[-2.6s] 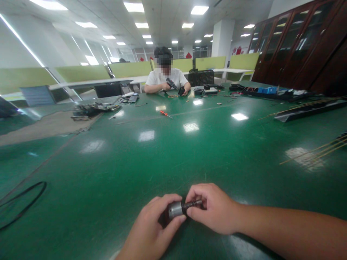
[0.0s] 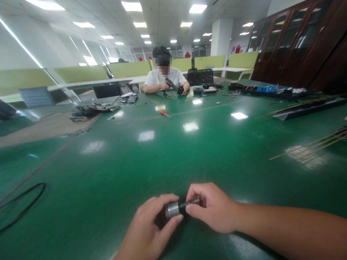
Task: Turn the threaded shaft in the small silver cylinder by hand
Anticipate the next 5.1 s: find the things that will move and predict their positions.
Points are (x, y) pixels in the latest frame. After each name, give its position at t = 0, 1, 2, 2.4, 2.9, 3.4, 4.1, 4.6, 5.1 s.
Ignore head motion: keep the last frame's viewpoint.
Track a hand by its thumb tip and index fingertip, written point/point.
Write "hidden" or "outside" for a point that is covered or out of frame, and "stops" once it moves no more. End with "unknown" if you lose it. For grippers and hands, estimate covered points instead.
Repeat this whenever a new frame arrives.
small silver cylinder with black threaded shaft: (179, 207) (179, 207) (178, 208) (178, 207) (177, 206) (176, 207) (176, 206) (172, 205) (172, 204)
left hand: (177, 216)/(177, 201) (177, 214)/(177, 200) (176, 217)/(175, 201) (176, 215)/(175, 201) (175, 216)/(174, 200) (175, 216)/(174, 200) (174, 214)/(173, 199) (172, 212)/(171, 199) (171, 212)/(170, 198)
right hand: (188, 211)/(189, 210) (187, 209)/(190, 211) (187, 209)/(190, 211) (187, 209)/(190, 212) (187, 209)/(190, 211) (188, 208)/(191, 211) (187, 208)/(190, 210) (187, 202)/(192, 207) (188, 201)/(193, 206)

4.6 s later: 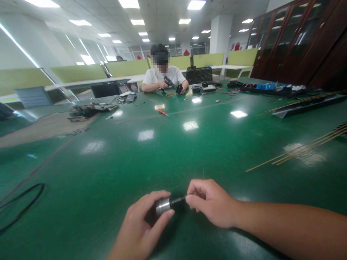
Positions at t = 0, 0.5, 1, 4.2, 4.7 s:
right hand: (186, 200)/(190, 205) (186, 199)/(191, 204) (186, 197)/(191, 203) outside outside

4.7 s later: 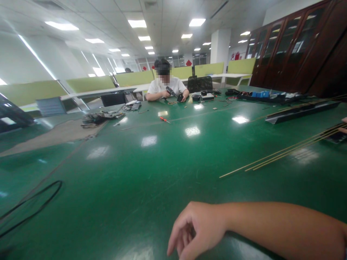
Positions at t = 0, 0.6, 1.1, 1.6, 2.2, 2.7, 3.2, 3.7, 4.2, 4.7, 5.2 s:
small silver cylinder with black threaded shaft: hidden (158, 196) (171, 202) (172, 204) (171, 204) (171, 204) stops
right hand: outside (179, 212)/(173, 185) (177, 211)/(174, 198) (175, 210)/(173, 201) stops

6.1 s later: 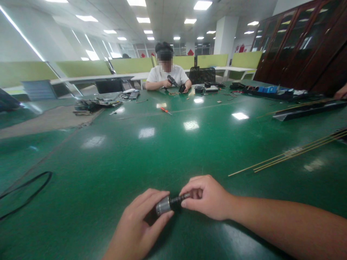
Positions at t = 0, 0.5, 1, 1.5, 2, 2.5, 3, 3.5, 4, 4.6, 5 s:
small silver cylinder with black threaded shaft: (171, 202) (170, 202) (170, 202) (169, 203) (169, 202) (168, 202) (167, 202) (167, 202) (166, 202) stops

